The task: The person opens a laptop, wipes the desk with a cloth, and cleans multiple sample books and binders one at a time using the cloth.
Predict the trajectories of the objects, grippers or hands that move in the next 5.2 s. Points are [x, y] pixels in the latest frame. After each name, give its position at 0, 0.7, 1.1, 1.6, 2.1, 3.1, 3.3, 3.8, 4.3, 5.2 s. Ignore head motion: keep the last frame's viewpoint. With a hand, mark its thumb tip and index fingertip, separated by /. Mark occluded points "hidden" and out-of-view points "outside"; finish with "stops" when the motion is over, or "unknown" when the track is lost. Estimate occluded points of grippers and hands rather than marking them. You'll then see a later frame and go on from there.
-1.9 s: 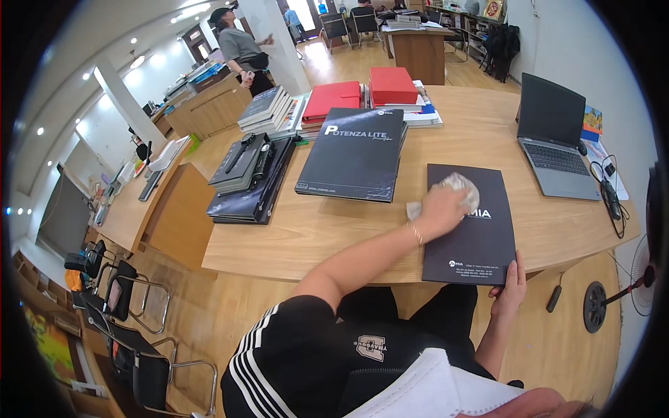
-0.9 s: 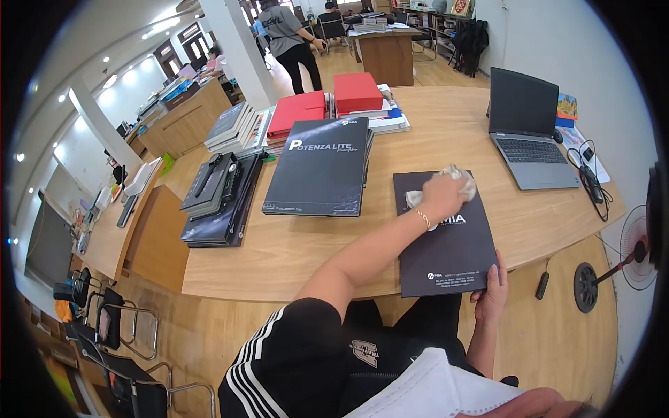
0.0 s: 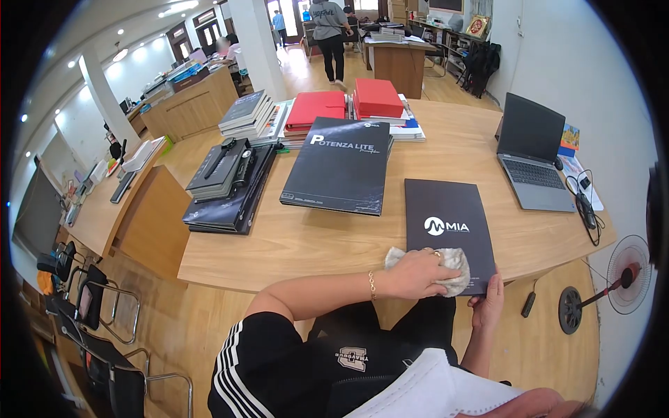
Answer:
crumpled white cloth: [444, 266] [471, 245] [434, 227] [434, 171] [453, 167] [465, 239] [464, 242] [515, 241] [509, 231] [473, 176]
dark Potenza sample book with MIA back cover: [447, 235] [430, 228] [434, 227] [431, 219] [431, 217] [431, 222] [430, 224] [430, 230] [439, 224] [427, 171]
left hand: [444, 293]/[458, 273] [465, 263]/[474, 236] [417, 310]/[429, 298] [421, 286]/[436, 274] [420, 279]/[437, 269] [420, 283]/[437, 270] [423, 284]/[436, 254] [421, 299]/[437, 263] [425, 287]/[439, 263] [404, 223]/[400, 193]
right hand: [496, 274]/[493, 264] [462, 264]/[474, 240] [439, 248]/[441, 214] [435, 183]/[434, 164] [453, 167]/[459, 158] [469, 251]/[477, 230] [467, 256]/[475, 235] [517, 242]/[522, 229] [500, 241]/[511, 225] [468, 182]/[475, 169]

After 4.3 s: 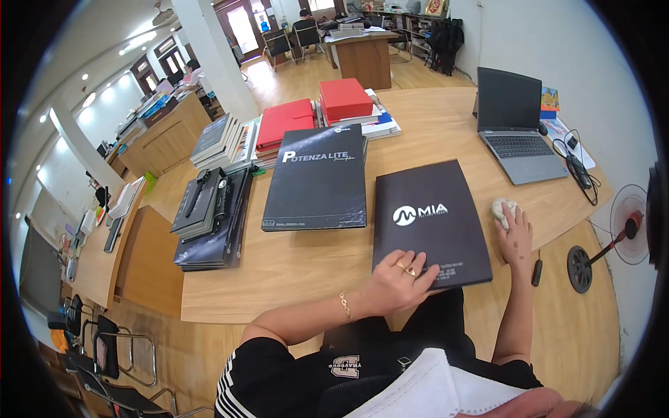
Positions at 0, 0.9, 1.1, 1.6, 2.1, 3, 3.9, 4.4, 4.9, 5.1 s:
crumpled white cloth: [504, 212] [457, 161] [447, 143] [437, 178] [420, 229] [435, 177] [424, 261] [497, 214] [497, 211] [502, 197]
dark Potenza sample book with MIA back cover: [429, 225] [405, 172] [395, 170] [390, 166] [384, 174] [351, 177] [375, 204] [430, 223] [448, 238] [455, 237]
left hand: [424, 292]/[434, 266] [390, 235]/[379, 205] [390, 233]/[377, 199] [385, 230]/[375, 196] [381, 226]/[359, 182] [286, 200]/[291, 179] [317, 200]/[318, 184] [394, 252]/[372, 222] [403, 291]/[385, 255] [412, 293]/[395, 253]
right hand: [496, 224]/[505, 206] [453, 169]/[458, 153] [435, 156]/[439, 141] [402, 182]/[399, 166] [434, 252]/[418, 227] [389, 172]/[386, 154] [424, 279]/[417, 256] [497, 228]/[500, 206] [493, 225]/[498, 204] [496, 209]/[501, 190]

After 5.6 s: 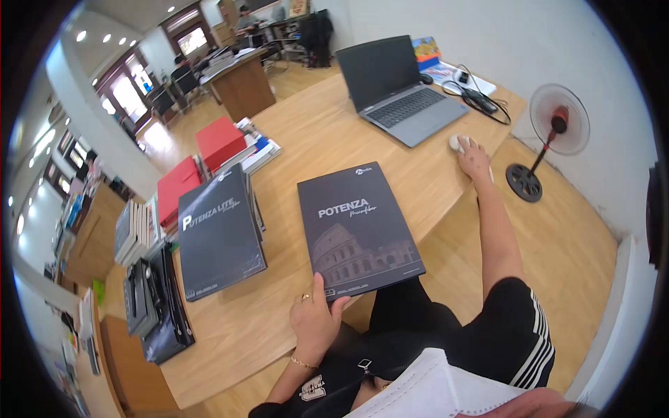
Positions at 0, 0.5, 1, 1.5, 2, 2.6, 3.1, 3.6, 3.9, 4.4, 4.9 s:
crumpled white cloth: [459, 143] [355, 233] [337, 157] [306, 246] [276, 190] [305, 252] [304, 233] [302, 171] [299, 206] [305, 199] [326, 154]
dark Potenza sample book with MIA back cover: [356, 230] [336, 224] stops
left hand: [346, 299]/[316, 278] [345, 289]/[330, 269] [339, 288]/[330, 269] [340, 291]/[330, 274] [341, 290]/[329, 274] [343, 289]/[331, 277] [346, 291]/[337, 287] [353, 287]/[342, 274] [357, 286]/[347, 274] stops
right hand: [459, 153]/[459, 136] [379, 248]/[357, 228] [344, 166]/[335, 149] [322, 260]/[298, 251] [283, 196]/[268, 185] [326, 265]/[299, 258] [322, 242]/[297, 231] [304, 180]/[297, 163] [309, 223]/[294, 202] [317, 214]/[302, 193] [325, 159]/[330, 142]

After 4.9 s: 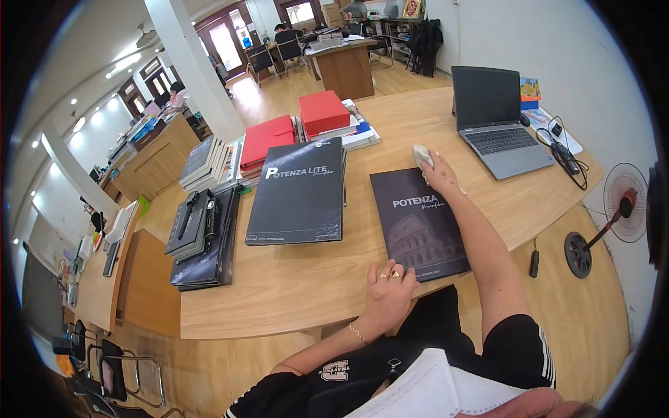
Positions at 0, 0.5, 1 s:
crumpled white cloth: [422, 158] [410, 196] [433, 220]
left hand: [416, 284]/[411, 272] [416, 285]/[411, 273] [431, 242]/[438, 211]
right hand: [420, 163]/[428, 148] [406, 220]/[414, 190] [468, 255]/[478, 217]

